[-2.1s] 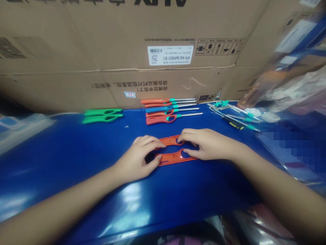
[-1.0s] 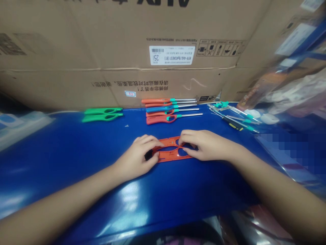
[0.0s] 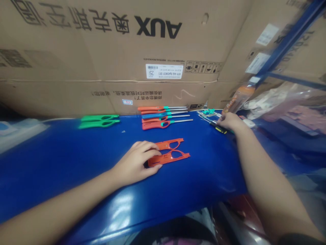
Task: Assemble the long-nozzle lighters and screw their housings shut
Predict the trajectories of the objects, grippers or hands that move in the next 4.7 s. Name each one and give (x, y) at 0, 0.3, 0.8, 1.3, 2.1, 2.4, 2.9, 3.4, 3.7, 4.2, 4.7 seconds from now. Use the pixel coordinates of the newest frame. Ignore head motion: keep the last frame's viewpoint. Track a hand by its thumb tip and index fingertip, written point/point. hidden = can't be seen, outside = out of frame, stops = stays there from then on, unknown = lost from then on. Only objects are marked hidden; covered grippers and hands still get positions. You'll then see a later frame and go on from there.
orange lighter housing half: (166, 159) (165, 158) (153, 160) (152, 157) (151, 156) (151, 157) (151, 156) (152, 156) (152, 157) (152, 157) (153, 160)
metal lighter nozzle with wires: (220, 118) (220, 116) (211, 111) (180, 139) (177, 140) (178, 146) (177, 145) (179, 149) (179, 150) (180, 151) (181, 154)
left hand: (159, 165)/(161, 158) (158, 163)/(161, 160) (146, 166)/(148, 165) (150, 162)/(154, 156) (151, 159)/(153, 149) (150, 156)/(151, 146) (148, 155)/(153, 149) (148, 155)/(154, 153) (148, 155)/(153, 154) (148, 155)/(153, 154) (152, 157)/(157, 156)
right hand: (217, 125)/(219, 125) (216, 119)/(217, 120) (205, 112)/(203, 112) (176, 141)/(176, 140) (176, 143)/(173, 143) (176, 152)/(174, 153) (174, 151)/(174, 151) (176, 154)/(175, 154) (176, 155)/(175, 157) (175, 156)/(176, 157) (171, 157)/(177, 158)

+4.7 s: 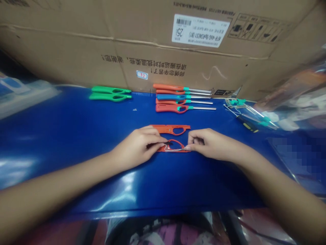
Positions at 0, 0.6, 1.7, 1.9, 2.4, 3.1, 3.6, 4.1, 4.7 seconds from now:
left hand: (164, 144)/(169, 143) (163, 145)/(169, 144) (164, 149)/(168, 147) (164, 149)/(168, 147) (165, 150)/(167, 151) (156, 156)/(168, 147) (158, 149)/(170, 143) (158, 153)/(170, 146) (160, 155)/(173, 148)
right hand: (185, 146)/(192, 149) (178, 153)/(177, 155) (185, 152)/(184, 152) (185, 152)/(184, 154) (185, 153)/(182, 154) (186, 158)/(182, 158) (182, 148)/(181, 149) (184, 146)/(184, 151) (182, 145)/(182, 150)

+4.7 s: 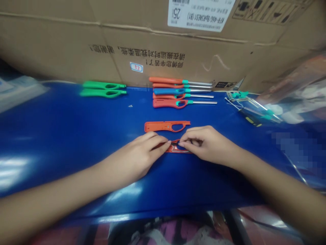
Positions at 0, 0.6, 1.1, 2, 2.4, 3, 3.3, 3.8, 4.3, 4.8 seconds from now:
orange lighter housing half: (168, 148) (169, 146) (164, 144) (164, 140) (164, 141) (166, 138) stops
metal lighter nozzle with wires: (207, 150) (212, 148) (207, 143) (202, 139) (202, 139) (214, 140) stops
left hand: (159, 154)/(172, 146) (159, 153)/(171, 146) (154, 149)/(162, 144) (153, 148)/(171, 144) (154, 146)/(173, 144) stops
right hand: (181, 143)/(182, 148) (186, 136)/(185, 140) (185, 142)/(189, 143) (185, 145)/(184, 146) (185, 145)/(184, 146) (209, 110)/(208, 112) (216, 105)/(213, 106) (232, 93)/(234, 89) (228, 95)/(230, 91) (230, 93)/(232, 90)

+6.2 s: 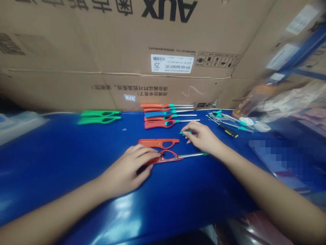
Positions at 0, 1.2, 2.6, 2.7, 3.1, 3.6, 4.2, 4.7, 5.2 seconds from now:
orange lighter housing half: (159, 158) (159, 158) (157, 164) (156, 165) (156, 165) (155, 166) (157, 165) (157, 166) (158, 167)
metal lighter nozzle with wires: (195, 155) (195, 155) (191, 156) (191, 156) (190, 156) (189, 157) (190, 157) (191, 159) (188, 160)
teal plastic trigger: (186, 133) (182, 141) (168, 159) (167, 160) (165, 161) (164, 162) (166, 163) stops
left hand: (150, 165)/(162, 158) (150, 166)/(162, 159) (152, 169)/(163, 162) (152, 170)/(163, 163) (153, 170)/(163, 163) (152, 170)/(161, 162) (151, 173)/(168, 163) (150, 175)/(168, 165) (148, 177)/(167, 165)
right hand: (183, 132)/(182, 134) (186, 135)/(184, 135) (175, 158)/(177, 161) (174, 160)/(176, 162) (174, 162)/(175, 165) (172, 164)/(174, 168) (176, 165)/(174, 169) (179, 164)/(174, 169) (172, 167)/(175, 170)

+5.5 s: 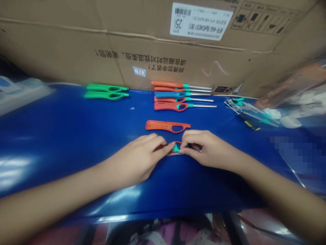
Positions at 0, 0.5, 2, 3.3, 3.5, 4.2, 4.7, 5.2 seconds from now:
clear lighter fuel tank: hidden hidden (231, 106) (210, 104) (175, 144) (162, 137) (163, 146) (162, 148)
left hand: (159, 156)/(175, 148) (166, 157)/(173, 152) (164, 162)/(180, 151) (167, 154)/(179, 139) (172, 153)/(173, 130) (166, 147)/(166, 140) (164, 151)/(170, 144) (165, 153)/(170, 148)
right hand: (181, 150)/(183, 153) (183, 150)/(185, 154) (224, 107)/(226, 103) (210, 106)/(209, 104) (174, 148)/(189, 134) (182, 149)/(180, 150) (179, 150)/(178, 153) (181, 142)/(185, 142)

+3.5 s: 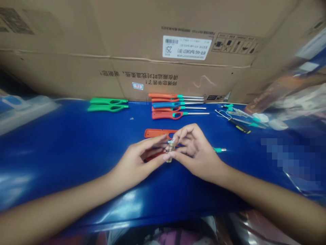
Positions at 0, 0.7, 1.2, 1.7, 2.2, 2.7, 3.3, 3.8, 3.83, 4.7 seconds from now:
clear lighter fuel tank: (170, 150) (159, 144) (160, 152) (159, 155) (161, 154) (160, 155) stops
left hand: (168, 158)/(169, 137) (163, 153)/(163, 147) (161, 157)/(167, 150) (163, 159)/(167, 154) (163, 159)/(166, 153) (164, 160)/(168, 154) stops
right hand: (169, 153)/(182, 140) (178, 154)/(176, 155) (175, 156)/(175, 158) (176, 148)/(180, 147) (175, 153)/(179, 158) stops

